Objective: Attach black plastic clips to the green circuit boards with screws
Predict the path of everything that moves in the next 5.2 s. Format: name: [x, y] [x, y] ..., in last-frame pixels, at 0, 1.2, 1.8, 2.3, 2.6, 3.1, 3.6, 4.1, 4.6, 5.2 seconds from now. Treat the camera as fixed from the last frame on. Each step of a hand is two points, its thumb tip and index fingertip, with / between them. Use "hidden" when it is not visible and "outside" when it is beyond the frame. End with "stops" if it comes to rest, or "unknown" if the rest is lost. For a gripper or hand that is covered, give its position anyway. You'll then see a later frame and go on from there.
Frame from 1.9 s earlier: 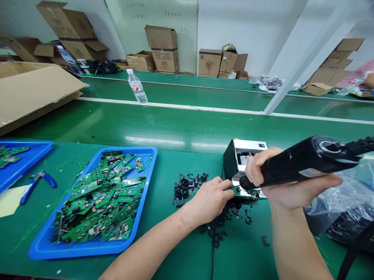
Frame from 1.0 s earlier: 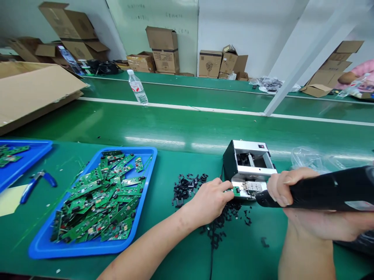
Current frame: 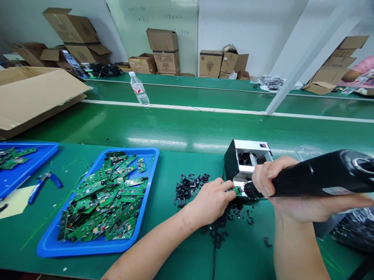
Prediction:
black electric screwdriver: hidden [275, 186] [279, 190] [279, 190] [279, 190] [279, 190] [279, 190] [279, 190] [275, 195] [342, 200]
green circuit board: [237, 191] [226, 188] [227, 186] [232, 196] [233, 201] [232, 199] [233, 199] [235, 191] stops
black plastic clip: [268, 243] [268, 243] hidden hidden hidden [241, 202] [240, 200] hidden hidden hidden
left hand: [229, 197]/[230, 199] [235, 192]/[225, 196] [236, 188]/[229, 197] [230, 197]/[230, 200] [232, 202]/[231, 203] [231, 200]/[231, 200] [235, 199]/[235, 203] [230, 194]/[233, 200] [226, 194]/[232, 199] [225, 193]/[231, 199]
right hand: outside/[271, 179] [268, 176]/[271, 174] [271, 238]/[263, 235] [276, 244]/[265, 245] [267, 243]/[266, 250] [244, 204]/[243, 206] [245, 202]/[245, 204] [243, 199]/[239, 200] [271, 182]/[275, 182] [349, 189]/[313, 183]

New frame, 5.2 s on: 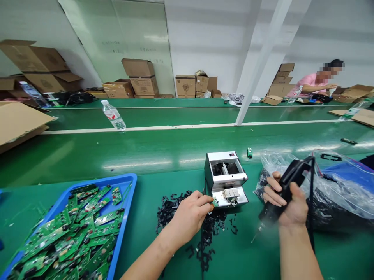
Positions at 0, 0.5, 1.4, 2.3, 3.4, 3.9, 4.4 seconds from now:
black electric screwdriver: [283, 191] [265, 181] [231, 172] [227, 173] [257, 186] [242, 183] [241, 181]
right hand: [293, 180]/[273, 180] [307, 194]/[247, 181] [289, 176]/[224, 174] [278, 178]/[219, 181] [319, 202]/[242, 189] [310, 193]/[228, 184] [304, 195]/[226, 185]

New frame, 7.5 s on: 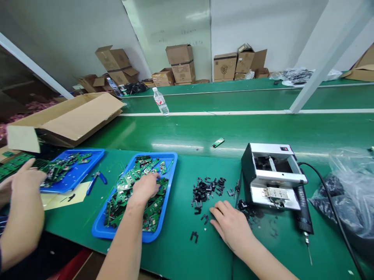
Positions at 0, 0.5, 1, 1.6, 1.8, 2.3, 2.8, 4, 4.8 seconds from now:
green circuit board: hidden [210, 175] [239, 212] [238, 217] [238, 217] [239, 217] [240, 217] [251, 200] [254, 200]
left hand: [157, 185]/[160, 179] [206, 178]/[209, 175] [241, 217]/[242, 213] [240, 220]/[239, 218] [239, 219]/[239, 217] [240, 217]/[239, 217] [241, 218]/[239, 219] [240, 203]/[246, 205] [241, 204]/[246, 206]
right hand: [214, 216]/[211, 213] [226, 210]/[220, 210] [255, 223]/[252, 226] [252, 224]/[251, 226] [251, 224]/[251, 225] [252, 226]/[252, 229] [252, 224]/[252, 227] [292, 208]/[287, 203] unknown

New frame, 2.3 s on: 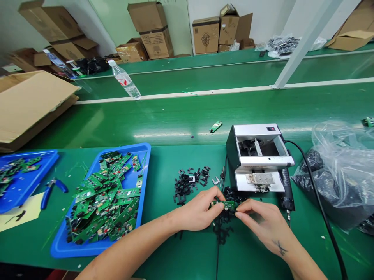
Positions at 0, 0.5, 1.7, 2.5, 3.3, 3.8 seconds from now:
black electric screwdriver: [286, 187] [286, 187] [286, 187] hidden [362, 198] hidden
green circuit board: [224, 205] [225, 206] [236, 187] [239, 186] stops
left hand: [225, 206]/[224, 205] [226, 208]/[224, 207] [225, 192]/[231, 192] [226, 193]/[231, 193] [227, 193]/[232, 193] [230, 194]/[233, 192]
right hand: [237, 212]/[237, 215] [237, 210]/[237, 213] [276, 191]/[271, 186] unknown

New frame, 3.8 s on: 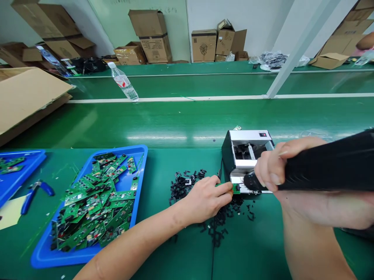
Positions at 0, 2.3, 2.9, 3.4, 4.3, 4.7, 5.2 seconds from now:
black electric screwdriver: hidden [326, 187] [316, 182] [314, 181] [320, 162] [276, 189] [278, 189]
green circuit board: [235, 188] [235, 188] [235, 188] [235, 188] [222, 184] [203, 167] [208, 172]
left hand: [225, 196]/[228, 195] [225, 196]/[228, 195] [225, 197]/[228, 196] [226, 198]/[228, 196] [225, 187]/[221, 182] [213, 165]/[206, 172] [217, 172]/[212, 179]

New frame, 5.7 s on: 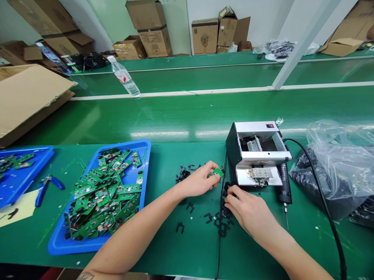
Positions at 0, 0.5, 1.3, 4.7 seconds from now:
green circuit board: [217, 172] [224, 190] [226, 194] [239, 180]
left hand: [220, 177]/[219, 175] [230, 197]/[231, 191] [233, 202]/[229, 197] [226, 185]/[235, 186]
right hand: [231, 200]/[229, 204] [246, 201]/[243, 206] [242, 196]/[242, 201] unknown

